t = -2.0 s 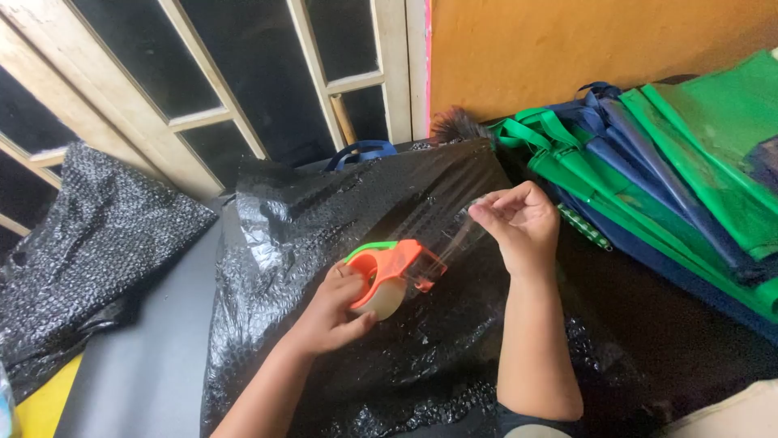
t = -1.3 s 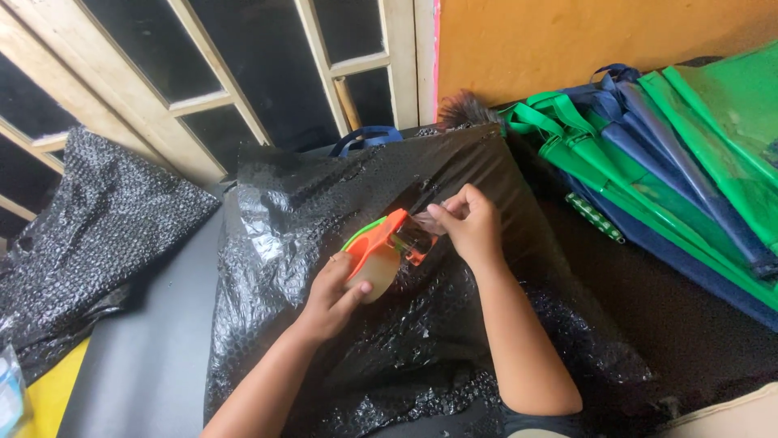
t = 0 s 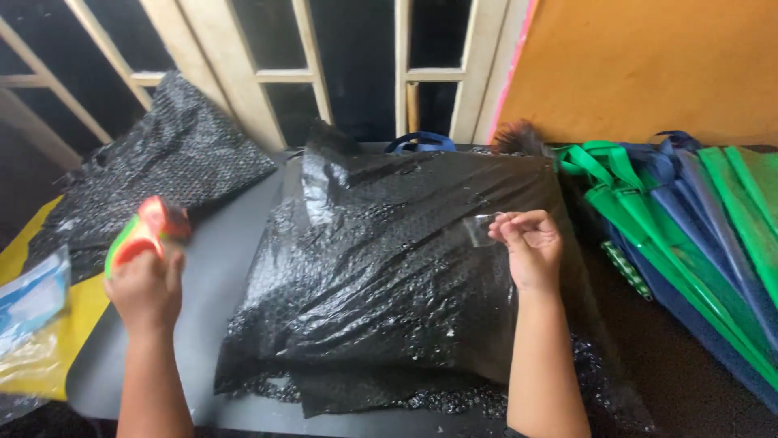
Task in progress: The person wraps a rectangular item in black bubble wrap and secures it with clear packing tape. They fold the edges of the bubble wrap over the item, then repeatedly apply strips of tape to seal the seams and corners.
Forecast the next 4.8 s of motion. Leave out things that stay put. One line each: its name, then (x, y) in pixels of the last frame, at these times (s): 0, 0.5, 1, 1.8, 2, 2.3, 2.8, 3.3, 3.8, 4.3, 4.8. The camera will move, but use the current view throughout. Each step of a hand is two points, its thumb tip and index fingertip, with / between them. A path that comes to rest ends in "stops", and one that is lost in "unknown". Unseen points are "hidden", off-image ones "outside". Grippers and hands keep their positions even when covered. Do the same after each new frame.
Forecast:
orange tape dispenser: (146, 237) (161, 302) stops
black bubble-wrapped package: (407, 274) (407, 274) (421, 270) (424, 266) (424, 265) (419, 263) (418, 268) (412, 271) (405, 275) (407, 269) (407, 265)
clear tape strip: (479, 230) (445, 209) (393, 202) (361, 192) (362, 179) (345, 208) (316, 236) (288, 189) (277, 205) (284, 208) (290, 203)
left hand: (179, 257)/(154, 269) (289, 264)/(275, 238) (315, 248)/(299, 245) (296, 281)/(320, 255) (292, 275)/(315, 271) (292, 220)/(301, 223) (304, 247)/(282, 228) (307, 251)/(314, 236) (306, 254)/(310, 238) stops
right hand: (506, 226)/(515, 227) (460, 228)/(468, 224) (423, 224)/(421, 228) (377, 256)/(375, 210) (369, 240)/(380, 191) (360, 261)/(352, 222) (347, 263)/(342, 241) (327, 190)/(320, 193) (306, 197)/(299, 201) (292, 205)/(290, 201) (301, 217)/(293, 181)

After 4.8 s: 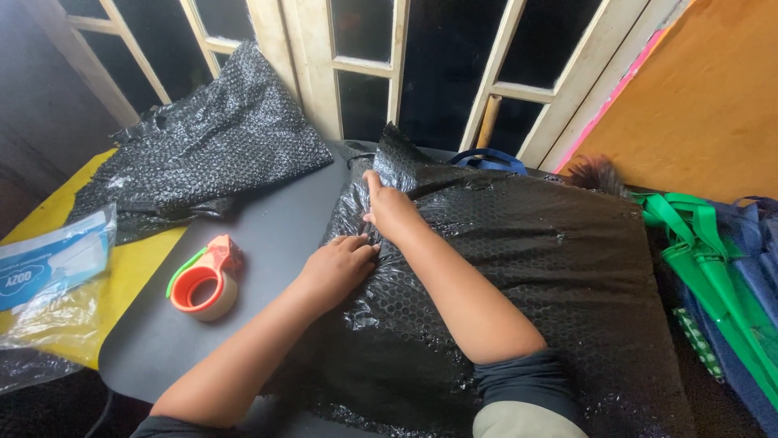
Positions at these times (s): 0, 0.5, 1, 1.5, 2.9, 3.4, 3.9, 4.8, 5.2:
orange tape dispenser: (205, 282) (205, 282) (205, 282) (205, 282) (205, 282) (205, 282) (211, 272) (444, 437) outside
black bubble-wrapped package: (480, 298) (483, 302) (481, 309) (511, 337) (504, 305) stops
clear tape strip: (368, 209) (400, 203) stops
left hand: (372, 265)/(375, 252) (373, 266)/(372, 253) (372, 265)/(372, 256) (386, 248)/(382, 210) (336, 335)/(332, 287) (405, 388)/(404, 352) (264, 321)/(210, 284) outside/(455, 424) outside
right hand: (366, 221)/(366, 182) (368, 241)/(361, 220) (343, 216)/(360, 204) (682, 409)/(625, 313) (629, 434)/(703, 411) (489, 419)/(492, 382) outside outside outside

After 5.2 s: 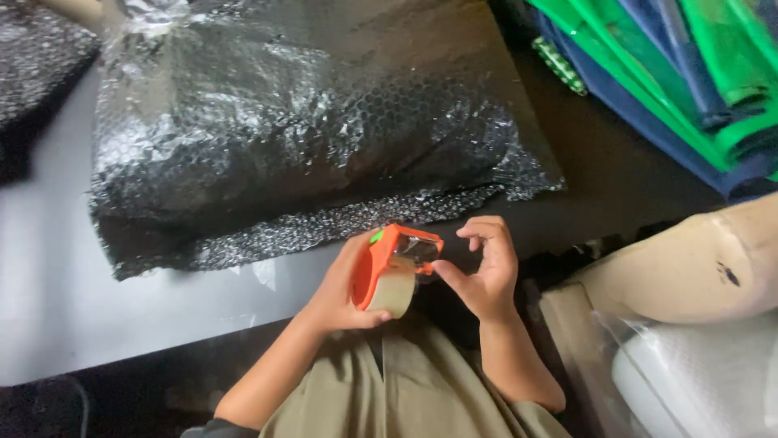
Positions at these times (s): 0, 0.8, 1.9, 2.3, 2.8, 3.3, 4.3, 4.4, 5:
clear tape strip: hidden hidden (463, 254) (444, 210) (436, 217) (510, 249) (558, 254) stops
left hand: (394, 323)/(381, 231) (402, 304)/(389, 286) (388, 317)/(373, 298) (380, 307)/(370, 302) (380, 301)/(365, 297) (375, 321)/(369, 318) (394, 329)/(373, 315) (393, 328)/(372, 316) (402, 321)/(380, 306)
right hand: (431, 261)/(461, 235) (412, 254)/(415, 263) (478, 242)/(503, 255) (443, 186)/(459, 193) (432, 211)/(451, 225) (517, 232)/(531, 232) (426, 261)/(439, 240) (422, 258)/(433, 257) (428, 305)/(444, 301)

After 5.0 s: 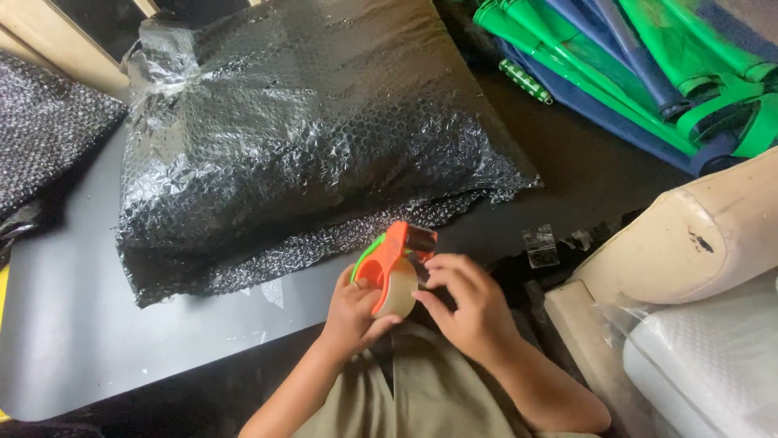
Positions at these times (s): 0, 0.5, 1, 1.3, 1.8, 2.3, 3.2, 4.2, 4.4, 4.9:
orange tape dispenser: (393, 269) (392, 278) (395, 278) (395, 276) (391, 277) (388, 270) (377, 276) (383, 283) stops
clear tape strip: hidden (442, 293) (431, 228) (425, 235) (510, 258) (508, 255) stops
clear tape strip: hidden hidden hidden hidden hidden hidden hidden (420, 253) (406, 225) (400, 232)
left hand: (400, 317)/(380, 308) (398, 339)/(381, 314) (395, 326)/(368, 319) (396, 324)/(373, 314) (384, 323)/(372, 320) (382, 315)/(382, 315) (391, 319)/(388, 302) (385, 331)/(380, 322) (387, 329)/(384, 327) (386, 325)/(384, 316)
right hand: (417, 292)/(432, 288) (458, 288)/(485, 294) (424, 217)/(438, 212) (420, 233)/(436, 234) (508, 252)/(516, 246) (483, 245)/(493, 211) (394, 283)/(396, 287) (428, 237)/(457, 236) (413, 211)/(437, 211) (397, 230)/(416, 235)

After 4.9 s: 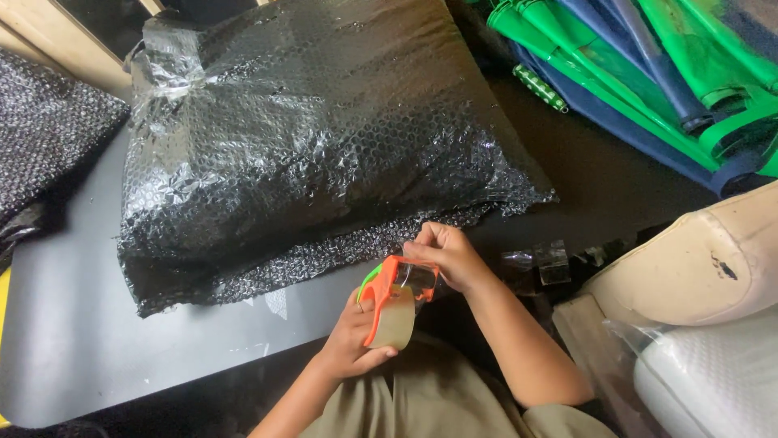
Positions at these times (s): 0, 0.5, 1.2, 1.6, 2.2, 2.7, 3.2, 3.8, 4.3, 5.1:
orange tape dispenser: (394, 299) (395, 316) (380, 302) (383, 298) (381, 302) (390, 300) (395, 325) (390, 308) (371, 309) (381, 308)
clear tape strip: (411, 253) (415, 252) (483, 291) stops
clear tape strip: hidden hidden hidden hidden hidden hidden (428, 377) (415, 260) (446, 274) hidden
left hand: (395, 349)/(391, 336) (398, 363)/(410, 336) (388, 353)/(381, 350) (383, 347)/(394, 342) (389, 348)/(388, 346) (392, 349)/(402, 331) (397, 398)/(402, 362) (384, 351)/(368, 350) (363, 349)/(361, 352) (385, 358)/(383, 362)
right hand: (407, 246)/(426, 252) (421, 238)/(438, 247) (473, 287)/(498, 275) (432, 282)/(454, 265) (386, 286)/(397, 286) (397, 340)/(407, 321) (439, 343)/(472, 352) (409, 253)/(426, 254) (444, 271)/(456, 261) (412, 285)/(418, 253)

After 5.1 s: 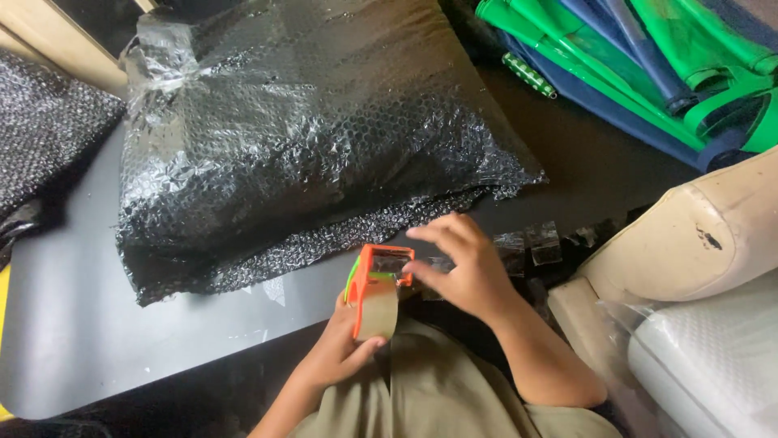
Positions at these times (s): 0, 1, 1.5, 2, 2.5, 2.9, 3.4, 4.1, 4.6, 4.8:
orange tape dispenser: (377, 290) (384, 299) (383, 312) (385, 322) (306, 327) (318, 279) (345, 284) (361, 290) stops
clear tape strip: hidden hidden (426, 261) (394, 254) (399, 307) (391, 304) stops
left hand: (381, 337)/(380, 342) (392, 343)/(384, 336) (383, 355)/(371, 349) (384, 365)/(378, 351) (298, 372)/(293, 377) (333, 326)/(334, 300) (368, 327)/(367, 290) (373, 340)/(375, 322) (366, 336)/(365, 327) (363, 328)/(359, 326)
right hand: (406, 264)/(410, 233) (402, 316)/(430, 322) (427, 239)/(446, 241) (401, 243)/(415, 245) (389, 292)/(400, 284) (393, 257)/(413, 235) (355, 262)/(366, 270) (377, 320)/(406, 325) (381, 212)/(391, 212) (372, 232)/(385, 232)

